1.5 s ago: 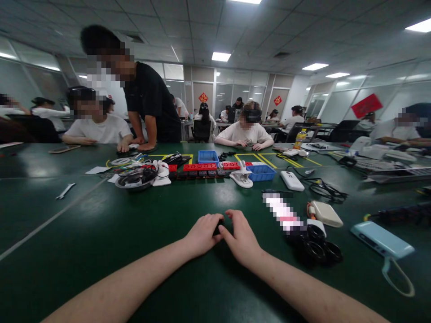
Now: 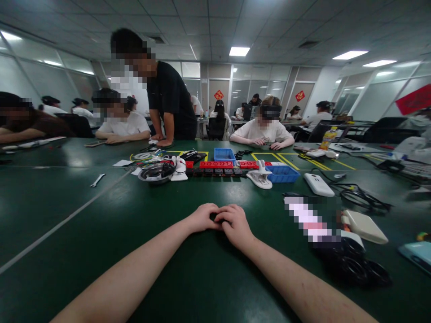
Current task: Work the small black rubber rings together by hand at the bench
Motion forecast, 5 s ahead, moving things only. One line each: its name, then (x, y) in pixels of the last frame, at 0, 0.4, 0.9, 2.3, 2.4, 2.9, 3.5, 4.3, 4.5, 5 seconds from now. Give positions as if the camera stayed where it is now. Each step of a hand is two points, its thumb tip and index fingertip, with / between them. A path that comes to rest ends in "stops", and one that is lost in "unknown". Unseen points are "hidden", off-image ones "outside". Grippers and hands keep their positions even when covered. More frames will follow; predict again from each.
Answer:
small black rubber ring assembly: (215, 217) (219, 220) (223, 219) (219, 223) (222, 223) (222, 220) (223, 221) (220, 219) (217, 222) (222, 221)
left hand: (221, 228)/(221, 220) (224, 233)/(224, 216) (231, 230)/(220, 218) (227, 239)/(227, 216) (228, 233)/(225, 218) (226, 232)/(225, 220) (227, 236)/(225, 207) (225, 229)/(222, 219) (223, 230)/(221, 224) (228, 236)/(226, 216)
right hand: (225, 222)/(214, 223) (232, 219)/(216, 217) (221, 216)/(227, 214) (221, 218)/(220, 212) (222, 215)/(222, 211) (222, 220)/(222, 216) (224, 221)/(225, 202) (225, 220)/(219, 214) (226, 224)/(218, 229) (222, 219)/(223, 209)

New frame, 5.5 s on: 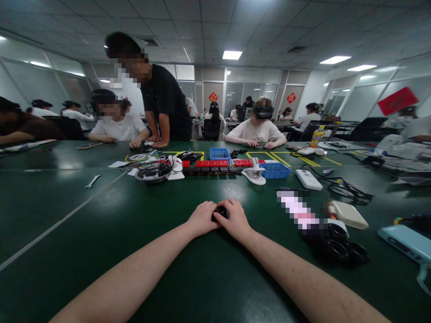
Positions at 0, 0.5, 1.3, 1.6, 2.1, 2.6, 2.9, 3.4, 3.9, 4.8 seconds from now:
right hand: (217, 213)/(218, 207) (223, 218)/(217, 226) (216, 212)/(222, 209) (217, 211)/(219, 209) (223, 215)/(215, 220) (218, 213)/(219, 204) (215, 214)/(223, 209) (216, 215)/(216, 208) (216, 216)/(210, 215) (218, 212)/(217, 209)

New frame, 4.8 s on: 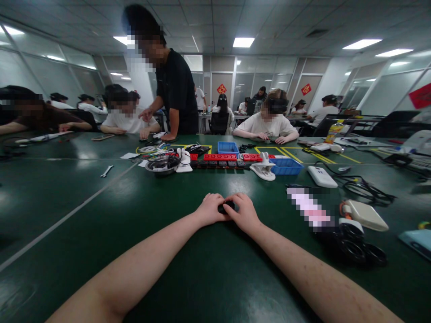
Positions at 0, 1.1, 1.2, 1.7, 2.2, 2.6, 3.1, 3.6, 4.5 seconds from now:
small black rubber ring assembly: (226, 207) (227, 207) (227, 205) (216, 196) (216, 200) (221, 202) stops
left hand: (231, 217)/(228, 207) (230, 216)/(225, 208) (229, 215)/(225, 207) (218, 203)/(214, 198) (222, 207)/(219, 203) (227, 214)/(224, 197) (230, 212)/(219, 200) (226, 209)/(219, 201) (228, 216)/(224, 200)
right hand: (226, 205)/(225, 202) (224, 205)/(229, 203) (223, 204)/(227, 202) (213, 194)/(216, 189) (222, 197)/(216, 200) (226, 186)/(222, 183) (224, 194)/(227, 189) (220, 199)/(225, 196) (223, 200)/(221, 194)

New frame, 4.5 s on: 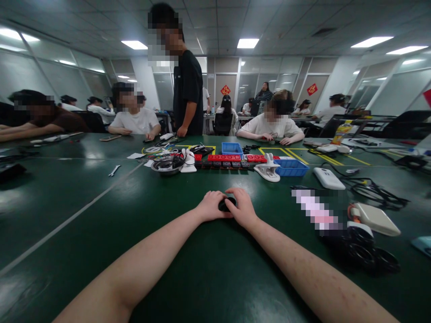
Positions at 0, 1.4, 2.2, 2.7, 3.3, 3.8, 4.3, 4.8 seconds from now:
right hand: (227, 200)/(225, 195) (228, 207)/(220, 205) (224, 200)/(229, 200) (227, 203)/(224, 200) (227, 206)/(222, 198) (223, 200)/(229, 199) (223, 201)/(229, 201) (228, 207)/(221, 210)

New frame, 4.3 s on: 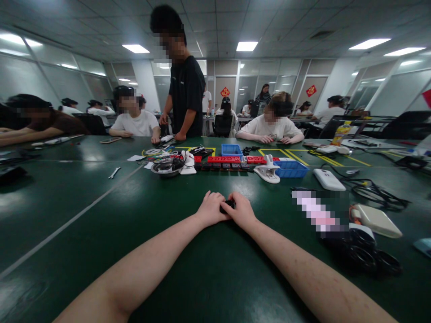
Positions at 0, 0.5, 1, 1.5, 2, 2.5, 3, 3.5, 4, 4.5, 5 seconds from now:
left hand: (231, 216)/(225, 206) (227, 217)/(226, 210) (232, 219)/(229, 197) (231, 217)/(226, 206) (228, 217)/(228, 207) (227, 218)/(228, 210) (232, 222)/(226, 205) (230, 217)/(226, 207) (226, 219)/(227, 212) (232, 222)/(231, 204) (231, 217)/(225, 209)
right hand: (223, 203)/(229, 203) (228, 209)/(221, 212) (224, 203)/(226, 198) (222, 204)/(227, 202) (228, 206)/(220, 205) (227, 212)/(219, 211) (221, 205)/(227, 197) (223, 205)/(226, 203) (228, 210)/(224, 215) (224, 206)/(223, 199) (224, 203)/(229, 201)

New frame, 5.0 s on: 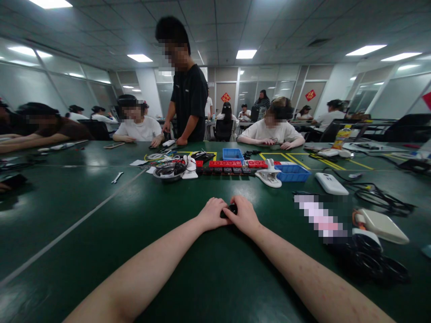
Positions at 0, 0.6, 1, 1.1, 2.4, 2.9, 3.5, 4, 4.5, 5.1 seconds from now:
right hand: (226, 208)/(231, 206) (230, 212)/(226, 211) (231, 215)/(226, 219) (232, 209)/(227, 208) (230, 212)/(226, 214) (225, 209)/(228, 200) (226, 208)/(231, 204) (231, 213)/(225, 208) (231, 215)/(224, 208) (224, 209)/(228, 202)

